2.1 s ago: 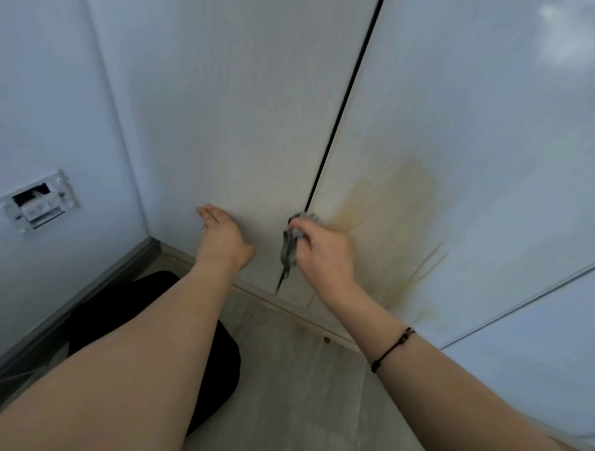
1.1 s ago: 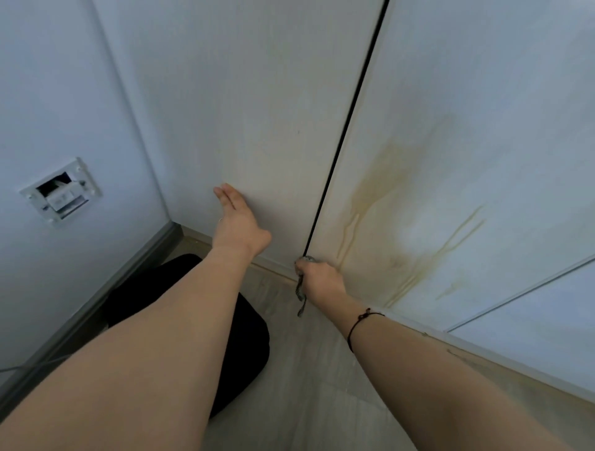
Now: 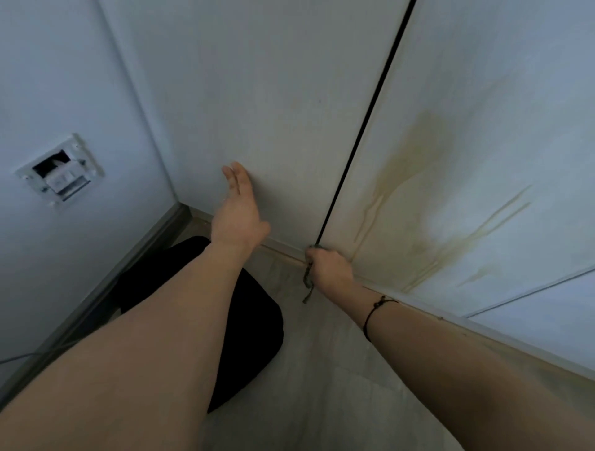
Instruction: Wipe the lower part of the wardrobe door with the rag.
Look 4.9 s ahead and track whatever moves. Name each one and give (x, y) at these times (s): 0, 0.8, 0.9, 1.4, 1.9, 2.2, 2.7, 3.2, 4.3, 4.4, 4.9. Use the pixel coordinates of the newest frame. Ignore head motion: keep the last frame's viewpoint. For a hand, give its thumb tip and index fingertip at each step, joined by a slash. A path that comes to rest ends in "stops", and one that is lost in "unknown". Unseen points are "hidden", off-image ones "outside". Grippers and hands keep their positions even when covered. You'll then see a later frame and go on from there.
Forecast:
gray-green cleaning rag: (311, 262) (343, 227) (347, 198) (337, 154) (294, 128) (311, 166) (360, 207) (400, 139) (415, 166) (388, 218) (440, 156)
left hand: (256, 225)/(233, 165) (340, 139)/(276, 161) (348, 134)/(269, 146) (302, 148)/(291, 157) (276, 168)/(282, 158) (295, 99)/(281, 135) (374, 115)/(267, 119) (373, 109)/(268, 111) (369, 112)/(264, 115) (371, 115)/(267, 118) (375, 106)/(269, 110)
right hand: (321, 273)/(311, 268) (353, 233)/(338, 223) (362, 197)/(346, 190) (355, 159)/(335, 150) (295, 143)/(282, 141) (320, 171)/(299, 158) (374, 205)/(357, 199) (417, 147)/(399, 136) (438, 168)/(420, 160) (398, 221)/(380, 213) (460, 156)/(442, 143)

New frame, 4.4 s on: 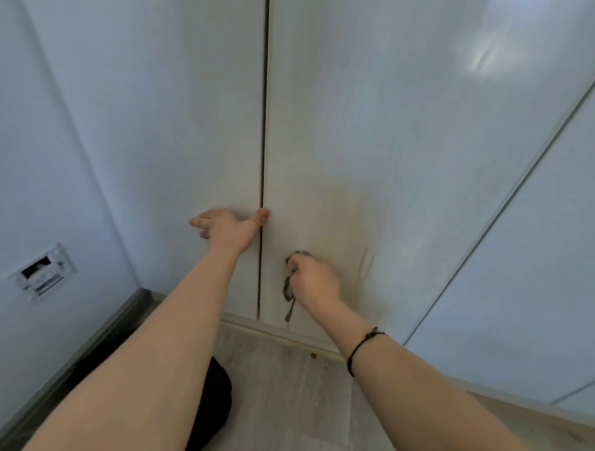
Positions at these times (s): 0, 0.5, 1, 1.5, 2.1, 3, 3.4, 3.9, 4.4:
gray-green cleaning rag: (292, 274) (305, 230) (368, 173) (401, 255) (469, 224) (387, 216) (371, 204) (364, 231) (352, 258)
right hand: (298, 275)/(287, 271) (317, 229)/(303, 222) (382, 186)/(367, 174) (407, 241)/(393, 246) (472, 212)/(495, 213) (396, 216)/(399, 209) (380, 203)/(385, 194) (373, 221)/(372, 214) (357, 268)/(358, 247)

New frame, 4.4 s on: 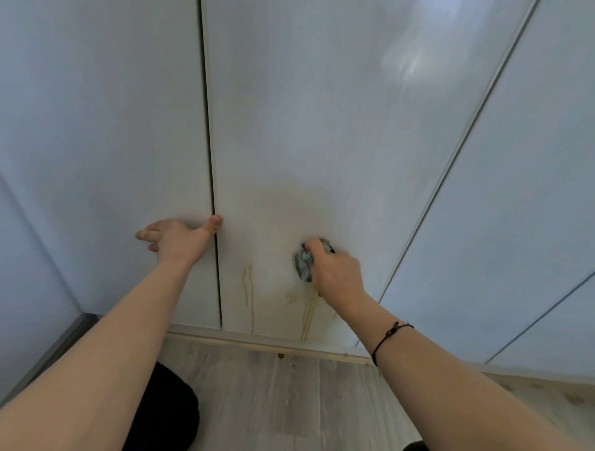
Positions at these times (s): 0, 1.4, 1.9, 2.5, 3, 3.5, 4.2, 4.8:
gray-green cleaning rag: (309, 259) (323, 319) (309, 291) (248, 239) (232, 297) (249, 317) (215, 277) (265, 294)
left hand: (219, 215)/(149, 227) (222, 213)/(152, 227) (222, 212)/(152, 226) (221, 212)/(153, 230) (220, 215)/(150, 229) (220, 219)/(151, 229) (214, 240)/(145, 231) (221, 241)/(150, 229)
right hand: (315, 268)/(313, 248) (336, 320)/(323, 324) (321, 289)/(307, 287) (259, 239)/(249, 234) (242, 298)/(230, 291) (256, 320)/(245, 315) (212, 287)/(206, 282) (273, 293)/(264, 287)

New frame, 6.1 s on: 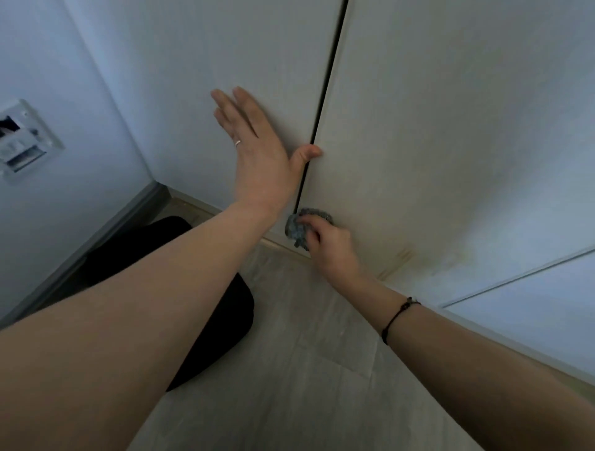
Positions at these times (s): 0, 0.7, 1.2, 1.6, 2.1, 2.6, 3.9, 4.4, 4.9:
gray-green cleaning rag: (303, 226) (343, 274) (401, 293) (397, 275) (456, 280) (414, 284) (530, 188) (436, 315) (340, 267)
left hand: (322, 136)/(235, 102) (325, 141)/(237, 108) (315, 146)/(232, 104) (314, 146)/(231, 104) (316, 146)/(233, 99) (313, 147)/(237, 102) (312, 151)/(242, 112) unknown
right hand: (311, 232)/(303, 221) (347, 282)/(339, 277) (407, 292)/(399, 292) (406, 274)/(395, 271) (464, 281)/(456, 283) (422, 281)/(420, 279) (560, 180)/(531, 187) (440, 316)/(437, 316) (344, 287)/(344, 282)

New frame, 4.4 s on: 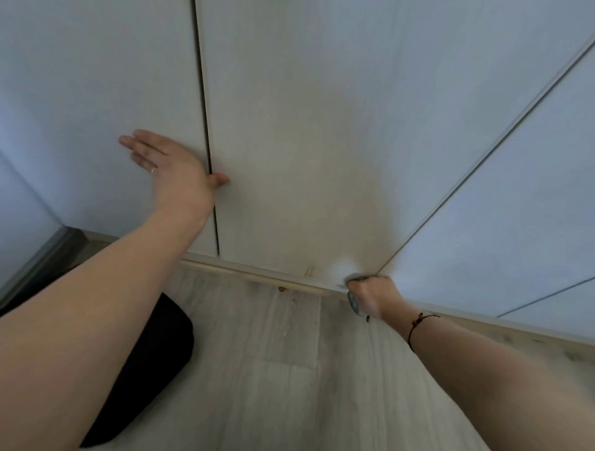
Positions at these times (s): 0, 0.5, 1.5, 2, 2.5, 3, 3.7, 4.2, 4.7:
gray-green cleaning rag: (356, 294) (267, 271) (260, 283) (284, 262) (276, 267) (267, 275) (231, 263) (343, 265) (331, 268)
right hand: (359, 294)/(357, 294) (274, 288)/(274, 284) (267, 287)/(270, 285) (290, 259)/(291, 265) (282, 261)/(281, 266) (272, 284)/(268, 278) (237, 272)/(227, 262) (354, 267)/(341, 268) (338, 278)/(330, 262)

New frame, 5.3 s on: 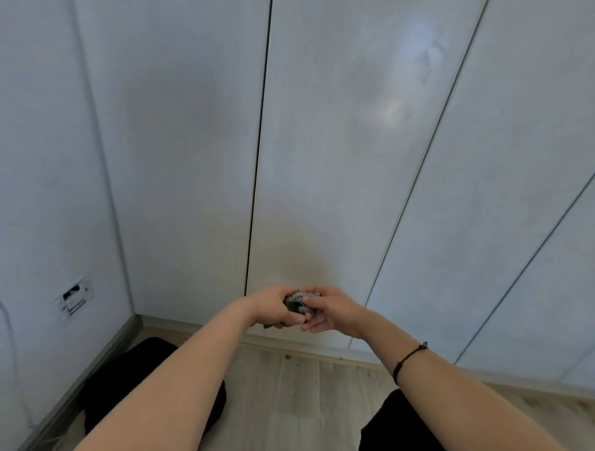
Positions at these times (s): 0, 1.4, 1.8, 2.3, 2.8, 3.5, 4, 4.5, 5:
gray-green cleaning rag: (301, 302) (368, 266) (445, 91) (384, 127) (297, 238) (317, 245) (251, 308) (253, 325) (253, 328)
left hand: (301, 320)/(306, 307) (293, 243)/(289, 230) (277, 227)/(268, 204) (261, 230)/(252, 206) (241, 265)/(242, 264) (243, 296)/(232, 301) (224, 305)/(217, 307) (213, 302)/(210, 294) (211, 308)/(210, 299)
right hand: (303, 300)/(299, 298) (380, 278)/(374, 262) (450, 104)/(461, 94) (399, 135)/(397, 119) (308, 245)/(304, 235) (321, 253)/(322, 245) (263, 322)/(259, 306) (263, 327)/(257, 316) (264, 329)/(257, 318)

